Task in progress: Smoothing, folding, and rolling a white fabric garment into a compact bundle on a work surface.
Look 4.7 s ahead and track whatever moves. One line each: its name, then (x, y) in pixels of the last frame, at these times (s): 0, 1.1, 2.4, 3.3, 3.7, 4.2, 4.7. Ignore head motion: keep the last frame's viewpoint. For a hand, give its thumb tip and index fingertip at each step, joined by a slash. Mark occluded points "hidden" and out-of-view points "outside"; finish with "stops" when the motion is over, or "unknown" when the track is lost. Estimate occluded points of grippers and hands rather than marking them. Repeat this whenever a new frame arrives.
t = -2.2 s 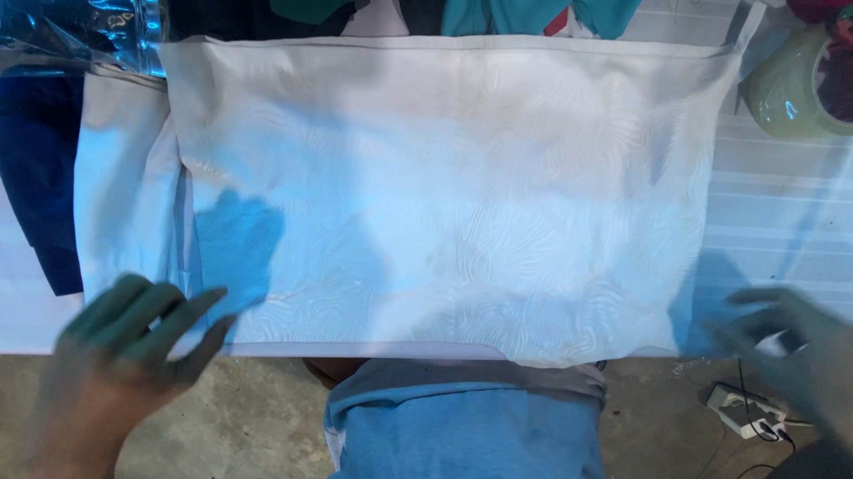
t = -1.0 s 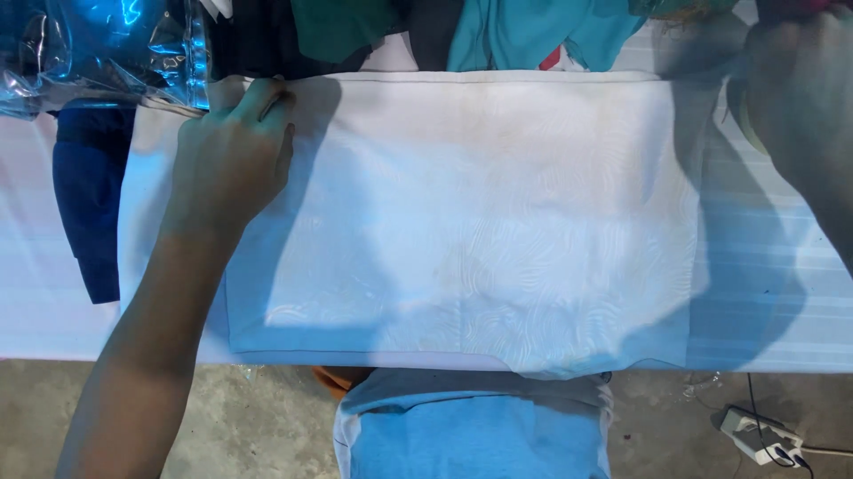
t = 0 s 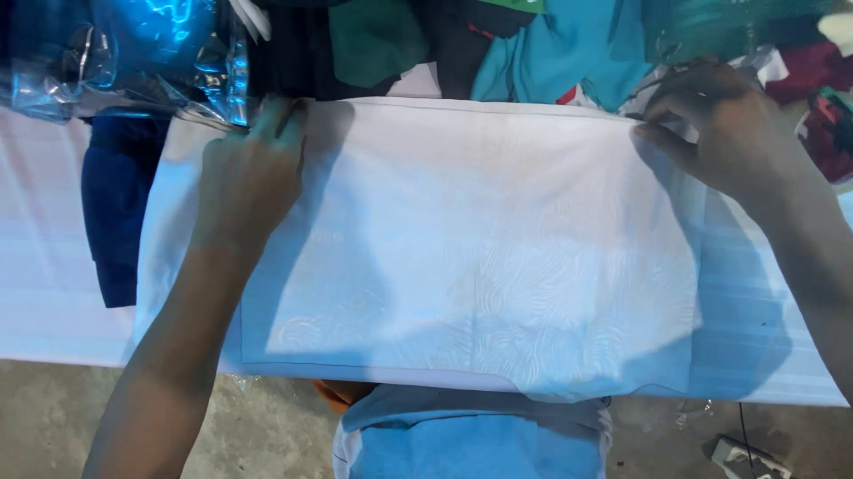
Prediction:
large white patterned garment: (475, 242) (478, 249) (482, 262) (481, 316) (484, 306) (481, 240) (477, 233)
left hand: (294, 132)/(299, 105) (241, 155)/(246, 134) (236, 172)/(255, 164) (279, 348)/(263, 312) (310, 242)/(303, 234) (354, 220)/(354, 189) (368, 242)/(334, 170)
right hand: (644, 129)/(662, 121) (690, 160)/(733, 146) (722, 162)/(729, 170) (676, 351)/(688, 336) (657, 270)/(663, 243) (544, 294)/(532, 254) (582, 307)/(596, 233)

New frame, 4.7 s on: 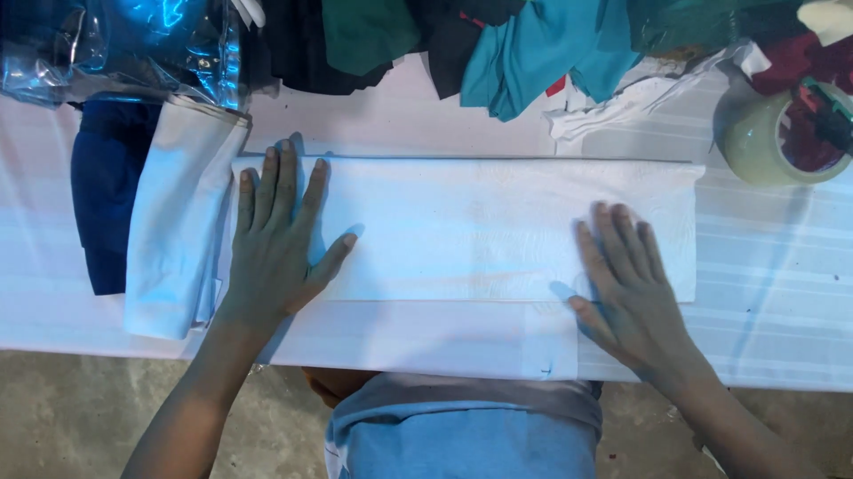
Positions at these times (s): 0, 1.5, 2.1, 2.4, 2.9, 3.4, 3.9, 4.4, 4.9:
small folded white cloth: (180, 220) (180, 220) (178, 195) (158, 203) (263, 200) (283, 210) (285, 218) stops
left hand: (355, 234)/(320, 161) (329, 235)/(285, 157) (167, 208)/(143, 204) (150, 204)/(113, 194) (254, 177)/(212, 116) (268, 253)/(217, 189) (272, 251)/(232, 194) (301, 251)/(243, 202) (306, 265)/(239, 222)
right hand: (567, 297)/(580, 224) (636, 202)/(677, 151) (633, 193)/(670, 145) (629, 199)/(671, 150) (628, 199)/(670, 149) (629, 199)/(671, 148) (628, 202)/(668, 151) (633, 201)/(669, 149) (628, 202)/(663, 153)

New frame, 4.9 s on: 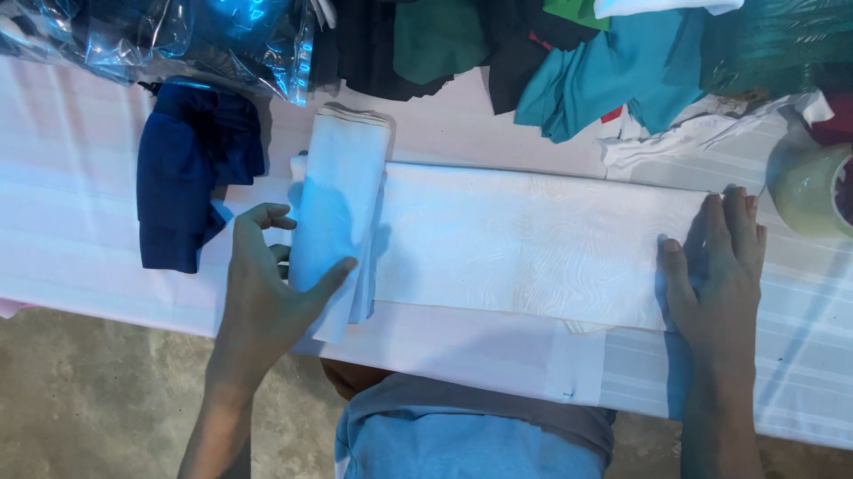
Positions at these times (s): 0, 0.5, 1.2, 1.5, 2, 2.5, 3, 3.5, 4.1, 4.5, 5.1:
large white patterned garment: (507, 243) (507, 243) (507, 243) (507, 243) (507, 243) (507, 243) (507, 243) (516, 235) (517, 231) (513, 236) (521, 364)
small folded white cloth: (340, 220) (318, 229) (313, 233) (413, 274) (208, 227) (234, 222) (232, 186) (221, 203) stops
left hand: (348, 266)/(289, 217) (321, 301)/(247, 223) (305, 241)/(278, 152) (396, 271)/(395, 164) (182, 245)/(150, 172) (253, 212)/(227, 214) (223, 131)/(158, 109) (388, 276)/(384, 266) (384, 250)/(386, 231) (324, 208)/(329, 193) (271, 284)/(276, 315)
right hand: (671, 241)/(713, 196) (670, 244)/(710, 199) (680, 241)/(713, 194) (663, 253)/(672, 226) (560, 326)/(563, 292) (555, 316)/(559, 283) (553, 336)/(561, 293) (575, 305)/(568, 293) (575, 303)/(593, 255) (742, 280)/(699, 221) (804, 302)/(812, 309)

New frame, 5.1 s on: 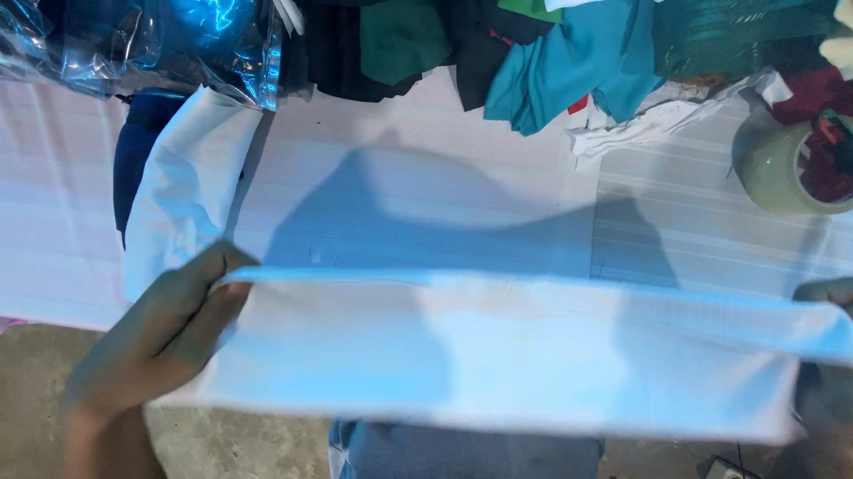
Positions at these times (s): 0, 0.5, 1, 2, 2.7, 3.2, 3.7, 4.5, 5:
large white patterned garment: (500, 349) (489, 259) (482, 236) (482, 236) (482, 236) (482, 236) (482, 236) (470, 261) (446, 255)
small folded white cloth: (184, 193) (184, 193) (184, 193) (178, 253) (250, 238) (261, 221) (253, 228) (276, 251) (239, 263)
left hand: (247, 279)/(255, 311) (306, 140)/(298, 122) (276, 118)/(245, 113) (159, 204)/(136, 209) (269, 290)/(266, 263) (290, 309)/(288, 295) (278, 289)/(250, 275) (306, 311)/(268, 287) (291, 329)/(251, 314)
right hand: (778, 277)/(786, 283) (721, 175)/(727, 219) (712, 167)/(732, 159) (319, 285)/(330, 227) (271, 140)/(283, 114) (277, 122)/(290, 96) (272, 126)/(270, 125) (330, 197)/(289, 186) (305, 146)/(293, 141)

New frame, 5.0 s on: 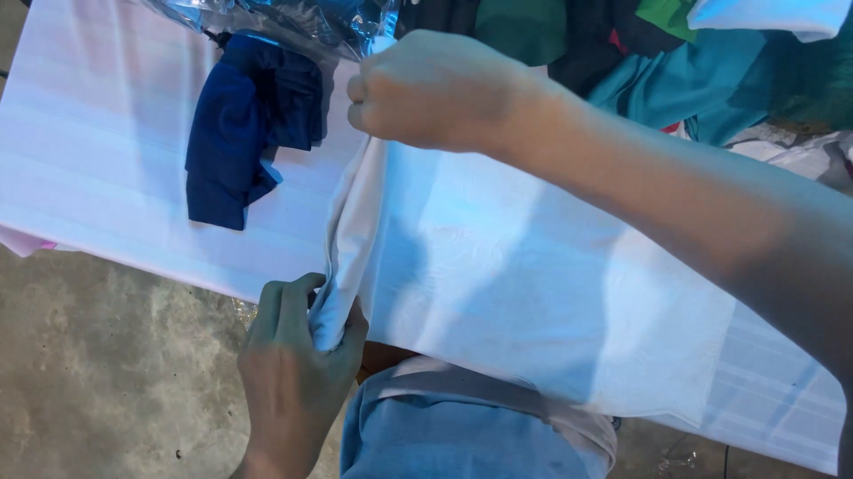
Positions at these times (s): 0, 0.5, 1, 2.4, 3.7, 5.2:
large white patterned garment: (540, 259) (569, 262) (575, 269) (562, 255) (620, 268) (558, 248)
left hand: (357, 305)/(321, 284) (431, 332)/(442, 293) (461, 324)/(483, 321) (437, 280)/(381, 238) (564, 326)/(512, 260) (455, 261)/(430, 223)
right hand: (401, 124)/(389, 116) (499, 130)/(490, 127) (556, 170)/(530, 161) (439, 173)/(372, 172) (557, 204)/(558, 178) (477, 134)/(472, 144)

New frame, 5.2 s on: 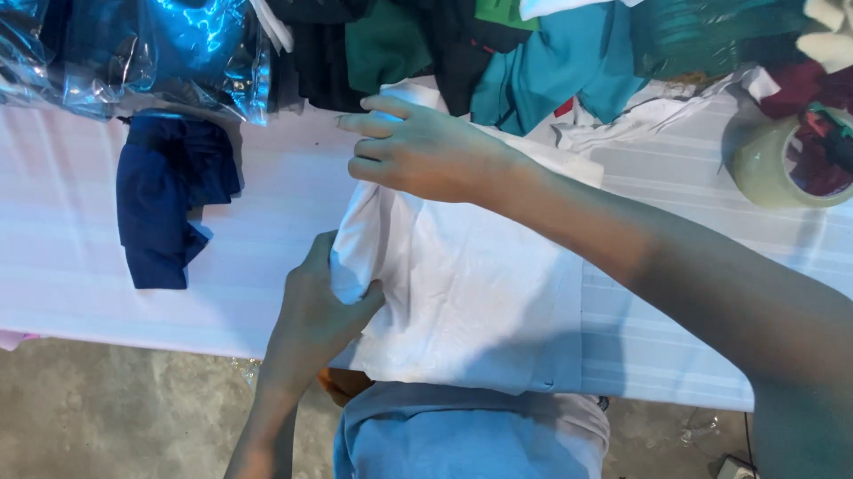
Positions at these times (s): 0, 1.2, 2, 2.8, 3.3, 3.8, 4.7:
large white patterned garment: (467, 253) (454, 297) (468, 246) (472, 246) (479, 247) (489, 268) (480, 193)
left hand: (380, 283)/(356, 251) (371, 321)/(350, 272) (419, 155)/(396, 111) (333, 232)/(313, 203) (439, 364)/(420, 319) (424, 387)/(423, 369) (403, 119)/(395, 121)
right hand: (381, 160)/(376, 171) (545, 267)/(513, 233) (564, 157)/(576, 136) (515, 377)/(514, 370) (530, 395)/(529, 375) (571, 393)/(563, 374) (588, 124)/(593, 107)

